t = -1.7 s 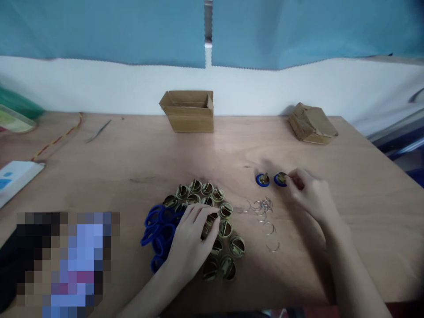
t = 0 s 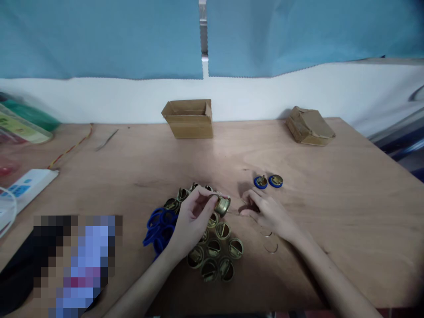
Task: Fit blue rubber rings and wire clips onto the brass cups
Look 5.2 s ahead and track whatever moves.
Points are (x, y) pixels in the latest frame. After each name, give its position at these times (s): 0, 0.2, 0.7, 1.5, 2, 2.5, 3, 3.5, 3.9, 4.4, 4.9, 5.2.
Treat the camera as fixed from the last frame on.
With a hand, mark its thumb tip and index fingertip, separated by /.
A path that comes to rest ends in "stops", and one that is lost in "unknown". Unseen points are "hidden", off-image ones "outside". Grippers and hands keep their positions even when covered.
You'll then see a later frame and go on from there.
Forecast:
brass cup: (223, 205) (222, 205) (219, 201) (219, 203) (215, 201) (217, 203) (218, 204) (220, 204) (221, 205) (224, 208) (224, 213) (221, 215)
left hand: (219, 196)/(217, 202) (218, 196)/(216, 201) (217, 191)/(220, 194) (217, 194)/(221, 195) (214, 193)/(217, 193) (215, 194)/(219, 195) (216, 194)/(220, 196) (218, 195)/(222, 197) (219, 196)/(222, 197) (222, 196)/(224, 201) (228, 200)/(225, 212) (226, 198)/(225, 214)
right hand: (242, 211)/(246, 204) (242, 211)/(246, 205) (242, 208)/(241, 209) (241, 210)/(243, 209) (242, 208)/(245, 211) (244, 200)/(248, 204) (245, 194)/(251, 200) (242, 200)/(248, 206) (245, 202)/(246, 195) (246, 205)/(247, 214) (243, 206)/(244, 216) (246, 208)/(248, 223)

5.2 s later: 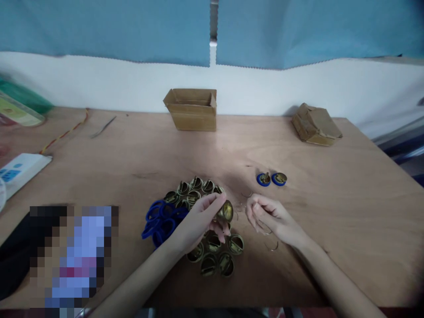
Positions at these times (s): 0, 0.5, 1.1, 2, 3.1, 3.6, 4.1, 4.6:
brass cup: (225, 211) (224, 211) (222, 205) (223, 211) (230, 223) (235, 220) stops
curved wire clip: (249, 207) (240, 212) (242, 215) (245, 214) (235, 226) (237, 222) stops
left hand: (232, 194)/(228, 210) (231, 192)/(227, 211) (218, 187)/(227, 198) (226, 192)/(224, 205) (240, 206)/(230, 220) (237, 205)/(242, 216) (234, 207)/(242, 217) (235, 210)/(242, 219)
right hand: (252, 206)/(252, 221) (248, 217)/(245, 226) (248, 221)/(245, 231) (253, 223)/(251, 235) (237, 232)/(241, 238) (239, 227)/(237, 235) (239, 227)/(238, 238) (240, 226)/(239, 240)

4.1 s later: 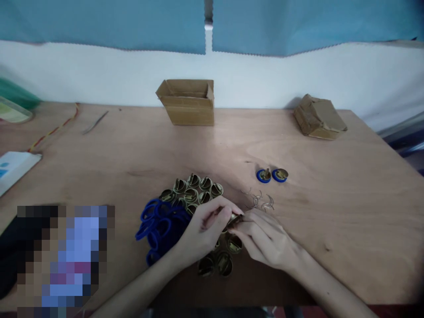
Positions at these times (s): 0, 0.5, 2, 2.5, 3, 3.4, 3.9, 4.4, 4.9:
brass cup: (234, 221) (233, 221) (236, 224) (232, 212) (233, 218) (262, 193) (256, 196) (204, 191) (179, 169)
left hand: (232, 206)/(240, 217) (233, 210)/(241, 219) (236, 214)/(245, 219) (236, 221)/(227, 199) (234, 222)/(236, 210) (228, 212)/(229, 194) (215, 203)/(215, 194) (202, 201)/(202, 184) (180, 181)/(175, 167)
right hand: (237, 228)/(237, 238) (238, 226)/(237, 241) (244, 223)/(249, 217) (248, 213)/(249, 208) (238, 220)/(241, 216) (273, 186)/(273, 195) (263, 189)/(269, 202) (241, 205)/(228, 212) (181, 218)/(178, 210)

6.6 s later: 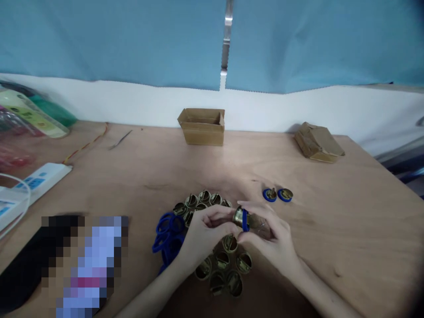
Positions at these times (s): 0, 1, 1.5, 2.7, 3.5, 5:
blue rubber ring: (245, 220) (240, 209) (240, 210) (241, 217) (237, 211) (237, 218)
left hand: (239, 228)/(240, 216) (236, 213)/(237, 206) (239, 222)/(239, 205) (235, 214)/(242, 214) (235, 208)/(234, 209) (239, 229)/(239, 204)
right hand: (236, 238)/(243, 210) (250, 214)/(243, 202) (249, 216)/(242, 205) (248, 215)/(241, 214) (244, 222)/(242, 226) (241, 217)/(237, 222)

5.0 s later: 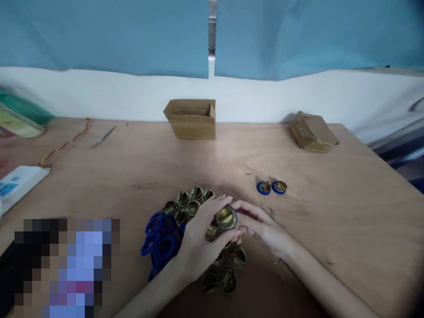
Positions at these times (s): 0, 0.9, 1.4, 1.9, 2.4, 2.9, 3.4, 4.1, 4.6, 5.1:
brass cup: (227, 217) (227, 209) (265, 193) (287, 202) stops
blue rubber ring: (227, 216) (227, 209) (261, 197) (285, 204) (288, 206) stops
brass cup: hidden hidden hidden hidden (197, 195) (199, 199) (189, 193) (185, 189) (189, 186) (215, 204)
blue rubber ring: hidden hidden hidden hidden hidden hidden hidden hidden (175, 234) (223, 232)
blue rubber ring: hidden hidden hidden (96, 266) (107, 261) stops
left hand: (231, 226)/(231, 201) (228, 219)/(225, 198) (219, 211)/(219, 192) (180, 209)/(181, 204) (194, 201)/(195, 205) (199, 197)/(196, 201) (185, 189)/(182, 192) (183, 187)/(188, 180) (194, 196)/(191, 181) (215, 213)/(216, 198)
right hand: (233, 214)/(230, 219) (237, 214)/(237, 219) (266, 199)/(269, 203) (284, 200)/(293, 205) (223, 213)/(219, 197) (226, 206)/(223, 195) (219, 217)/(214, 214) (184, 239)/(180, 230) (176, 237)/(174, 237) (225, 246)/(226, 245)

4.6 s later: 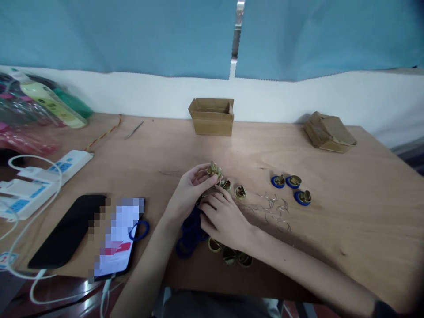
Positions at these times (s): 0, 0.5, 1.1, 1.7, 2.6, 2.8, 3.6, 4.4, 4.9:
brass cup: (214, 170) (237, 186) (243, 194) (248, 198) stops
blue rubber ring: (199, 212) (245, 209) (246, 195) (248, 196) (248, 191) (246, 191) (246, 196) (246, 194) (245, 191)
left hand: (219, 178)/(214, 167) (237, 192)/(237, 182) (240, 191)/(241, 184) (244, 190)/(253, 191) (246, 195)/(249, 181) (243, 195)/(249, 183) (242, 201)/(244, 183) (240, 193)/(241, 184) (243, 195)/(242, 180)
right hand: (200, 214)/(198, 214) (246, 220)/(247, 219) (247, 208)/(244, 185) (241, 208)/(247, 195) (255, 194)/(251, 186) (256, 193)/(249, 192) (252, 195)/(247, 197) (254, 196)/(242, 188) (255, 197)/(242, 188)

